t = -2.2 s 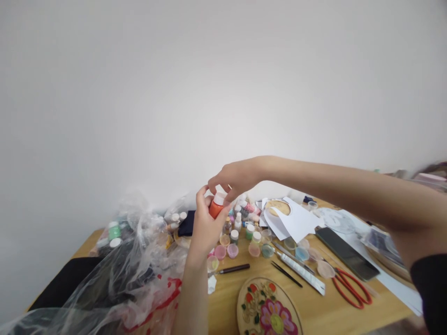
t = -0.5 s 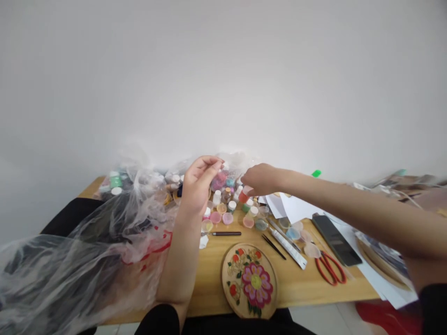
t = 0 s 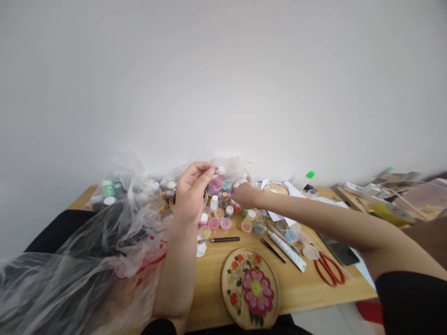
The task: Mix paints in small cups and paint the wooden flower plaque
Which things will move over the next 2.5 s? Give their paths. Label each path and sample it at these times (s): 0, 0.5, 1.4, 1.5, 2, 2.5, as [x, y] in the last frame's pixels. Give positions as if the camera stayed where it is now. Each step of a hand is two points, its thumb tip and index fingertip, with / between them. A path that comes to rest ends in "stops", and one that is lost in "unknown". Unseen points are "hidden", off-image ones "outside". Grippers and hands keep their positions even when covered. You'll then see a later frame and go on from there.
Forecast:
left hand: [217, 169]/[212, 170] [222, 172]/[215, 168] [225, 175]/[220, 173] [225, 175]/[222, 175] [226, 177]/[226, 177] [227, 179]/[229, 181]

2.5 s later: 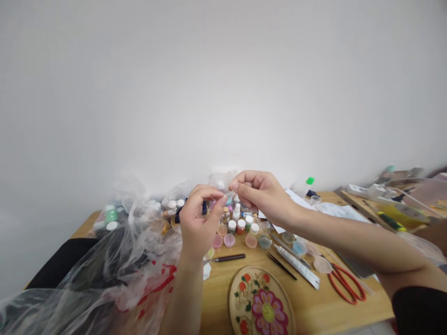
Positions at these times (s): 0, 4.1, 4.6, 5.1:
right hand: [225, 184]/[234, 194] outside/[289, 319] unknown

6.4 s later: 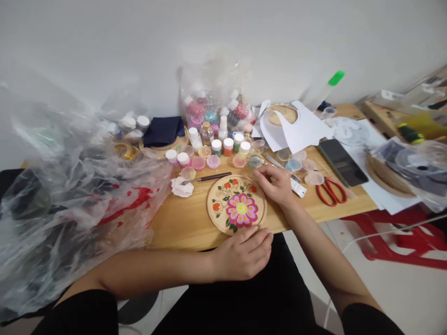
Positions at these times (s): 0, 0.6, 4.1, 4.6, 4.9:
left hand: [263, 255]/[270, 246] [259, 248]/[275, 240] [255, 246]/[268, 237] stops
right hand: [255, 170]/[257, 178] [258, 167]/[250, 175] [339, 152]/[363, 142] [385, 146]/[369, 145] [388, 167]/[374, 163]

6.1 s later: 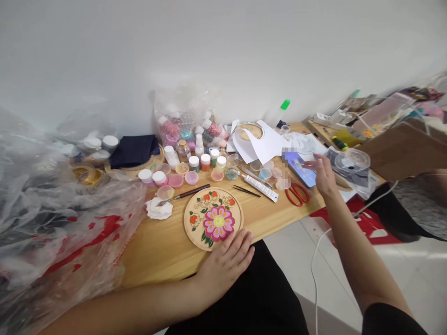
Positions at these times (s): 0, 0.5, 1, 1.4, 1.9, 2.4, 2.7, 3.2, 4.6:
right hand: [319, 158]/[312, 157] [324, 155]/[311, 154] [219, 189]/[216, 191] [230, 182]/[228, 183] [226, 185]/[224, 185] [204, 185]/[205, 188] [276, 160]/[271, 158] [314, 184]/[318, 171] [304, 173]/[310, 157]

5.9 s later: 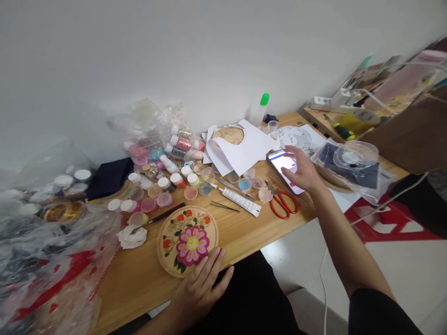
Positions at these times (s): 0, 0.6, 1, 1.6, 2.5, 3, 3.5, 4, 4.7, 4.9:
left hand: [218, 282]/[233, 267] [219, 281]/[232, 265] [219, 280]/[231, 263] [222, 277]/[235, 261] [243, 265]/[249, 243] stops
right hand: [280, 168]/[283, 147] [290, 175]/[292, 154] [296, 176]/[299, 155] [202, 204]/[190, 192] [176, 205]/[177, 207] [181, 203]/[183, 205] [181, 200]/[182, 203] [193, 176]/[191, 171] stops

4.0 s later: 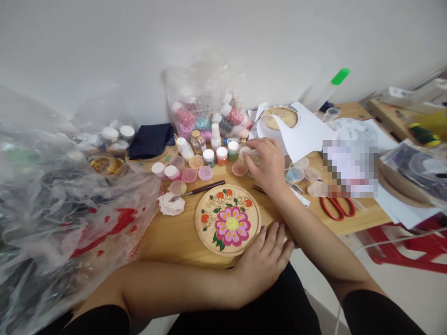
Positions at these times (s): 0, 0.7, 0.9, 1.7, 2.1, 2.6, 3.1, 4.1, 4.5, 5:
green paint jar with white lid: [233, 151] [233, 151] [233, 151] [233, 151] [233, 151] [233, 151] [233, 151] [234, 151] [236, 155] [243, 151]
right hand: [244, 153]/[242, 148] [242, 154]/[241, 146] [242, 154]/[241, 148] [242, 154]/[241, 149] [242, 154]/[241, 148] [241, 155]/[242, 150] [235, 157]/[231, 146] [233, 155]/[230, 144] [232, 156]/[232, 148] [234, 151]/[238, 143]

